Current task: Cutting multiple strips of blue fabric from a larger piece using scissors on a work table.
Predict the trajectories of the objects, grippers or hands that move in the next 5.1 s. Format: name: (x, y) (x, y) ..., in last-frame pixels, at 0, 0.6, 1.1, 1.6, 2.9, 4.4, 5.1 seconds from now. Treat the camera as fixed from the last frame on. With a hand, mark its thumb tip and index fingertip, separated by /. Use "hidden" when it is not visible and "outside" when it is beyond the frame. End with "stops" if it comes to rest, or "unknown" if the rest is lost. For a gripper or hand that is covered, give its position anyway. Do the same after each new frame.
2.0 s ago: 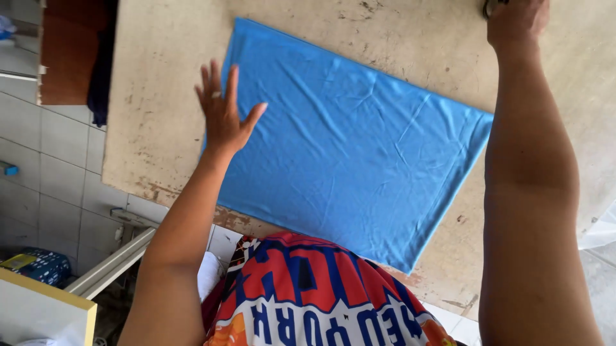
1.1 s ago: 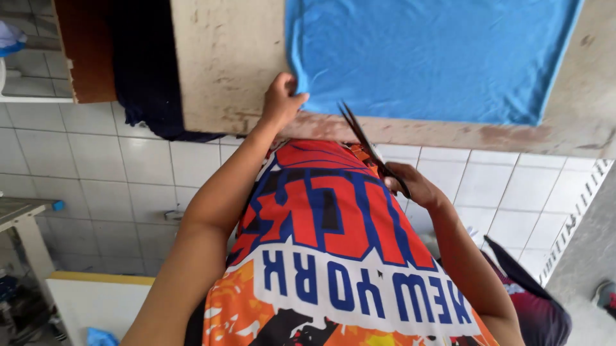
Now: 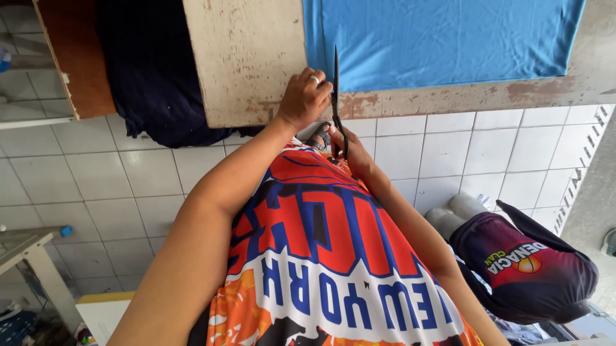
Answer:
black-handled scissors: (336, 101) (338, 86) (335, 69) (336, 52) outside outside outside
narrow blue fabric strip: hidden hidden hidden (320, 13) (317, 11) outside outside
left hand: (325, 88)/(325, 90) (324, 89)/(322, 90) (323, 94)/(321, 92) (320, 93)/(322, 91) (317, 99)/(317, 96) stops
right hand: (328, 129)/(333, 147) (325, 111)/(333, 129) (323, 94)/(334, 113) (322, 74)/(334, 96) (319, 13)/(331, 45) outside outside

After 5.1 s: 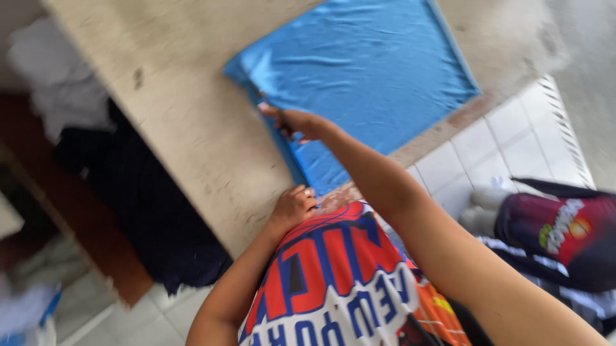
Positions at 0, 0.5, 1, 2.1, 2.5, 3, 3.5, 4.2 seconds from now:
black-handled scissors: (267, 106) (269, 101) (265, 94) (351, 118) stops
narrow blue fabric strip: (277, 139) (283, 138) (279, 141) (325, 199) (396, 241) (538, 275) (505, 253) (489, 226)
left hand: (315, 209)/(311, 207) (318, 211)/(318, 209) (318, 215)/(317, 212) (332, 253)/(335, 247) (385, 244)/(388, 234) (548, 296)/(532, 257) (500, 259)/(498, 255) (485, 231)/(478, 230)
right hand: (260, 109)/(278, 127) (265, 115)/(284, 128) (259, 108)/(281, 120) (341, 148)/(352, 145) (402, 208)/(360, 223) (540, 276)/(544, 266) outside outside

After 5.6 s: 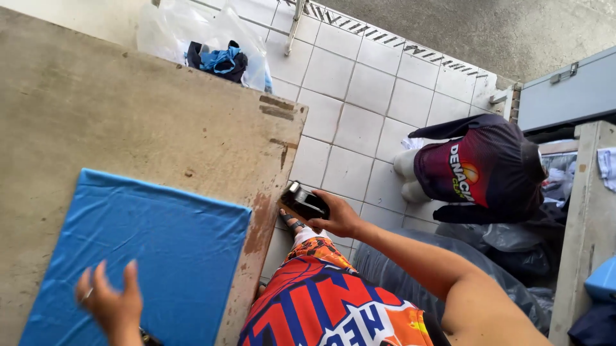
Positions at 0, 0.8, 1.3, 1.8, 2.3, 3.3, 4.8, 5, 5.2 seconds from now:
black tape dispenser: (304, 203) (71, 251) (72, 249) (78, 245) (59, 267) (59, 267) (59, 267) (81, 243) (82, 240)
large blue fabric piece: (140, 269) (140, 269) (140, 269) (140, 269) (154, 285) (151, 288) (137, 289) stops
left hand: (131, 266)/(104, 264) outside (42, 344)/outside outside outside outside outside outside outside
right hand: (309, 223)/(309, 193) (97, 261)/(84, 229) (99, 260)/(85, 228) (107, 259)/(87, 218) (185, 309)/(185, 298) (169, 337)/(156, 319) (86, 271)/(75, 248) (89, 238)/(100, 217) (98, 246)/(99, 218)

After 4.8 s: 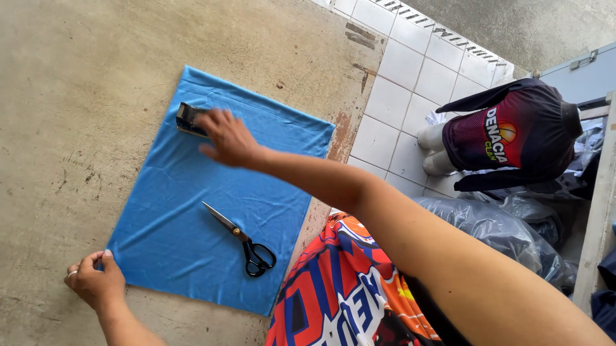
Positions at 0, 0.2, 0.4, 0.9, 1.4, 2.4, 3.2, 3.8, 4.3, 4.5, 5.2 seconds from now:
black-handled scissors: (240, 235) (240, 235) (240, 235) (240, 235) (240, 235) (237, 230) (242, 230) (309, 105) (308, 132) (319, 166) (294, 317)
black tape dispenser: (200, 122) (203, 122) (202, 121) (216, 111) (235, 111) (262, 136) stops
large blue fabric piece: (223, 192) (225, 189) (224, 188) (258, 267) stops
left hand: (103, 254)/(104, 255) (111, 253)/(103, 251) (106, 254)/(105, 256) (103, 246)/(92, 252) (166, 224)/(116, 220) (253, 283)/(214, 286) (229, 303)/(181, 285) (251, 300)/(207, 282) (248, 310)/(200, 301) (237, 321)/(188, 327) (267, 324)/(222, 315)
right hand: (203, 151)/(198, 125) (198, 128)/(204, 113) (200, 139)/(203, 114) (216, 127)/(219, 104) (230, 125)/(236, 103) (257, 263)/(244, 258) (257, 261)/(255, 245) (312, 142)/(311, 134) (314, 161)/(325, 151) (326, 207)/(333, 201) outside/(320, 337)

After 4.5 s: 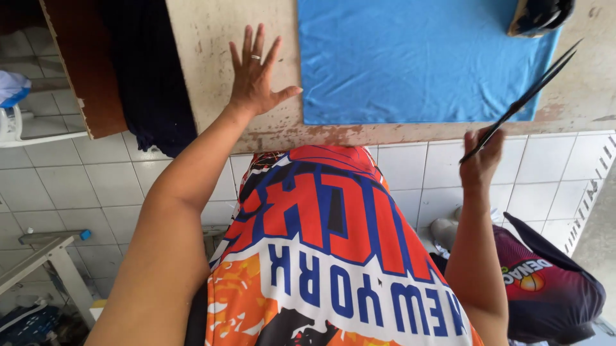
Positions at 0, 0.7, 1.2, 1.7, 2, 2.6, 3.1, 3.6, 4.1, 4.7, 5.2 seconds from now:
black-handled scissors: (520, 103) (322, 150) (324, 150) (323, 139) (322, 137) (323, 124) (320, 106) (319, 81) (319, 60) (318, 43) (319, 33)
left hand: (303, 90)/(282, 36) (310, 124)/(304, 71) (309, 125)/(303, 71) (307, 126)/(301, 68) (304, 128)/(301, 68) (306, 128)/(303, 67) (306, 127)/(304, 66) (306, 125)/(305, 68) (304, 130)/(305, 69) (305, 66)/(300, 0) (308, 67)/(303, 2)
right hand: (471, 131)/(477, 137) (313, 174)/(319, 183) (313, 175)/(323, 186) (312, 164)/(321, 177) (311, 162)/(324, 177) (309, 151)/(326, 166) (307, 129)/(318, 151) (302, 105)/(315, 133) (301, 84)/(314, 113) (300, 69)/(316, 97) (298, 59)/(316, 83)

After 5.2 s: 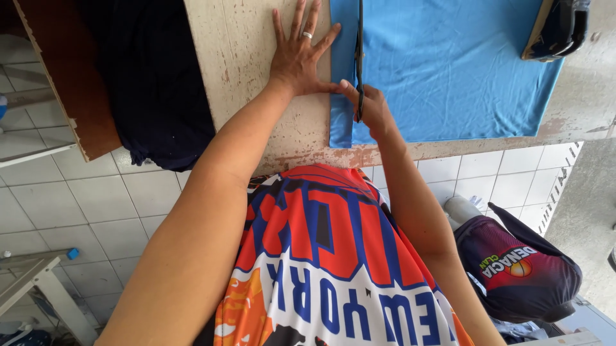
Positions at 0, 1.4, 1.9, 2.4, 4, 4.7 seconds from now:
black-handled scissors: (360, 56) (362, 9) (362, 0) outside (387, 165) (387, 170)
wider blue fabric strip: (343, 60) (343, 60) (343, 60) (343, 60) (343, 60) (325, 94)
right hand: (340, 83)/(356, 106) (342, 29)/(359, 56) (350, 16)/(359, 55) outside/(361, 41) (379, 192)/(388, 196) (396, 201)/(411, 184)

